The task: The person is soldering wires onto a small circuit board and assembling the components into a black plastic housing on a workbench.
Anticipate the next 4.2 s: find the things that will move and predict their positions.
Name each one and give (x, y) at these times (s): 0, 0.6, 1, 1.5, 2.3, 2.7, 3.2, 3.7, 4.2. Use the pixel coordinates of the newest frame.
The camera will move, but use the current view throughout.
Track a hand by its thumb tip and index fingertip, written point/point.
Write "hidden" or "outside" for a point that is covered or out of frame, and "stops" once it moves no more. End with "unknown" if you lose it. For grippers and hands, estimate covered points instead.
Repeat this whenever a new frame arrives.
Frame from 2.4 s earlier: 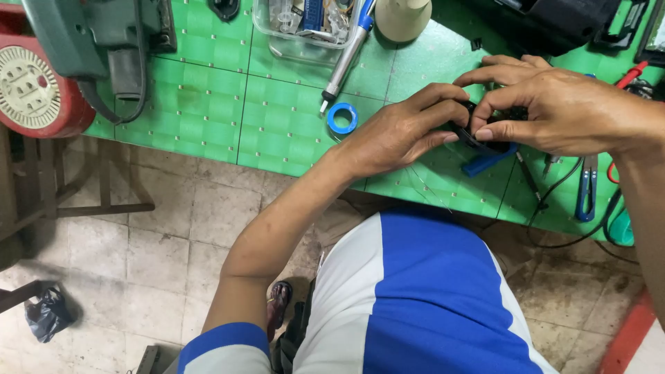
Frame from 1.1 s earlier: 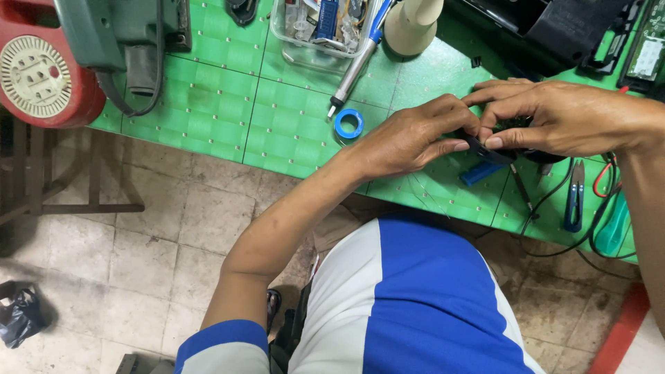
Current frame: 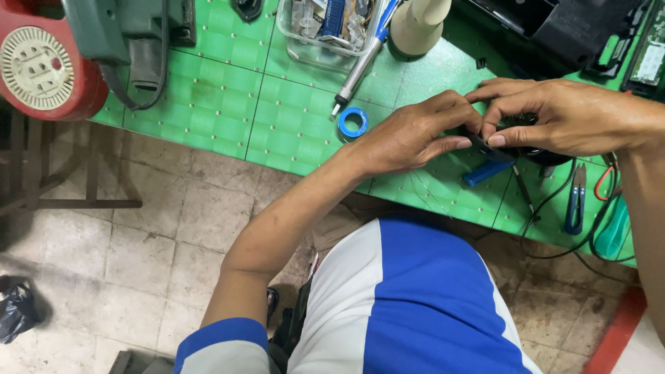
round black perforated plastic cover: (488, 143) (488, 140) (488, 140) (498, 138) (495, 149) (495, 149) (498, 144) (505, 137) (504, 140)
left hand: (466, 147)/(478, 132) (469, 142)/(474, 129) (469, 141)/(472, 130) (465, 146)/(468, 131) (465, 159)/(468, 150) stops
right hand: (490, 143)/(486, 152) (492, 132)/(487, 145) (492, 132)/(488, 144) (508, 120)/(507, 122) (495, 134)/(477, 124) (485, 139)/(475, 125) (499, 125)/(491, 117) (516, 125)/(524, 118) (510, 131)/(504, 124)

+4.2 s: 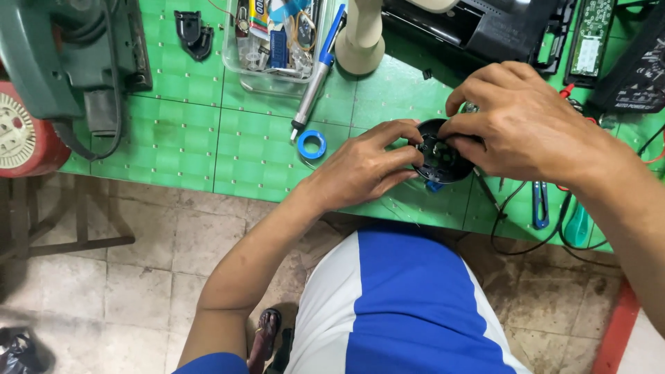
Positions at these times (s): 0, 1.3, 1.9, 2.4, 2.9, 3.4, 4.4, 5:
round black perforated plastic cover: (443, 152) (448, 154) (445, 155) (443, 154) (443, 150) (443, 150) (449, 142) (452, 136)
tiny metal connector: hidden (462, 131) (450, 143) (455, 131) (449, 132) (446, 138) (447, 131) (451, 132)
left hand: (415, 170)/(415, 164) (427, 164)/(427, 150) (421, 165)/(422, 153) (426, 158)/(422, 144) (421, 158)/(422, 144) (421, 158)/(422, 144) (425, 153)/(425, 142) (433, 142)/(436, 129)

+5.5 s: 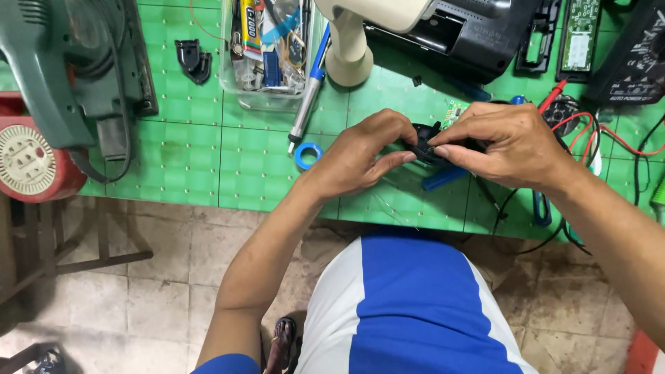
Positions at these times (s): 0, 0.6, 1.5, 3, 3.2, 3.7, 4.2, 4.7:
round black perforated plastic cover: (432, 145) (427, 148) (419, 150) stops
tiny metal connector: (431, 148) (430, 168) (419, 163) hidden hidden hidden hidden hidden
left hand: (413, 157)/(413, 146) (410, 173)/(408, 164) (402, 175)/(395, 170) (417, 190)/(413, 109) (421, 185)/(420, 103) (420, 181)/(423, 91) (416, 180)/(426, 96) (422, 181)/(428, 96)
right hand: (436, 150)/(433, 142) (439, 169)/(434, 161) (433, 169)/(420, 152) (423, 170)/(417, 164) (421, 167)/(422, 162) (420, 160)/(423, 155) (414, 156)/(415, 154) (413, 158)/(419, 157)

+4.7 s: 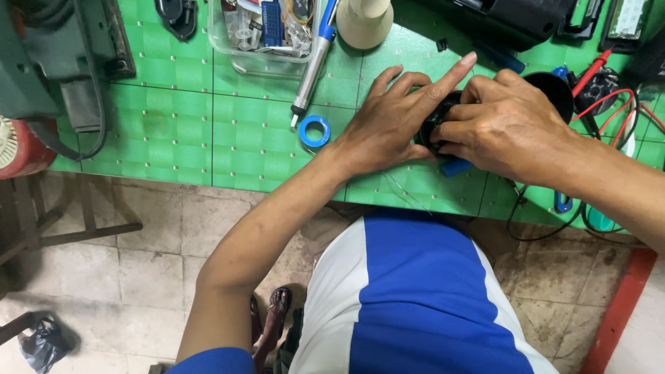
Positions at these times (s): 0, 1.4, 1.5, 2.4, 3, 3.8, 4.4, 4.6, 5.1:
left hand: (441, 162)/(465, 63) (441, 159)/(460, 60) (442, 160)/(459, 60) (428, 159)/(456, 56) (426, 159)/(457, 54) (428, 166)/(459, 55) (431, 165)/(460, 59) stops
right hand: (435, 137)/(442, 135) (440, 134)/(441, 144) (440, 136)/(440, 144) (441, 134)/(441, 142) (436, 137)/(440, 140) (456, 171)/(460, 149) (460, 167)/(460, 151) (459, 163)/(458, 149) (456, 159)/(454, 146)

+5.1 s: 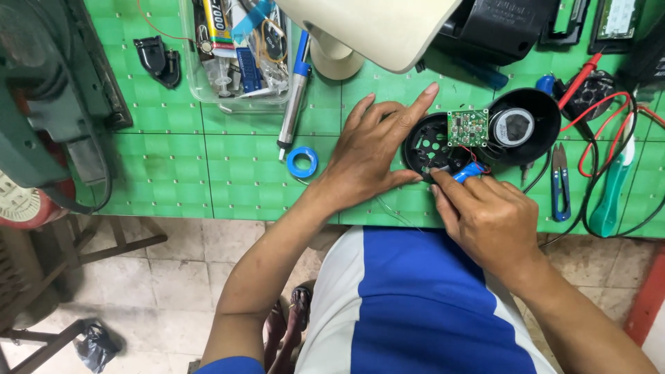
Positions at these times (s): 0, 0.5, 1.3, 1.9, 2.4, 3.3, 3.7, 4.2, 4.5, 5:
large black plastic radio casing: (490, 25) (490, 25) (490, 25) (490, 25) (490, 25) (490, 25) (490, 25) outside outside outside
left hand: (419, 188)/(428, 92) (422, 188)/(427, 95) (420, 188)/(428, 125) (425, 196)/(429, 171) (427, 190)/(432, 171) (425, 197)/(427, 172) stops
right hand: (437, 183)/(433, 170) (430, 176)/(437, 170) (431, 174)/(439, 170) (435, 180)/(440, 174) (437, 183)/(438, 175) (508, 187)/(503, 174) (526, 81)/(558, 63) (529, 23)/outside (482, 30)/outside (492, 14)/outside

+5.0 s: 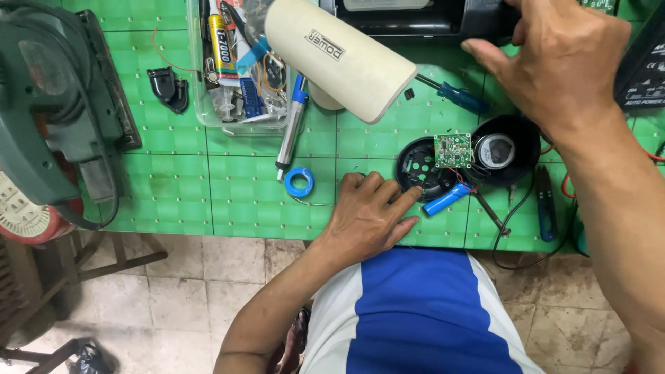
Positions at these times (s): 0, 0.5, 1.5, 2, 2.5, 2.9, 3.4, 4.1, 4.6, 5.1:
large black plastic radio casing: (442, 14) (459, 61) stops
blue-handled screwdriver: (456, 97) (453, 93) (483, 74) stops
thin dark metal tool: (488, 210) (488, 210) (488, 210) (488, 210) (488, 210) (488, 210) (488, 210) (489, 203) (494, 201) (520, 227)
left hand: (417, 219)/(417, 191) (418, 218)/(417, 192) (416, 224)/(415, 193) (416, 225)/(414, 195) (332, 177)/(344, 178) (337, 167)/(353, 169) (353, 157)/(351, 173) (376, 216)/(380, 216) (384, 213)/(387, 215) (386, 211)/(390, 211)
right hand: (474, 49)/(515, 16) (463, 113)/(482, 86) (527, 60)/(531, 45) unknown

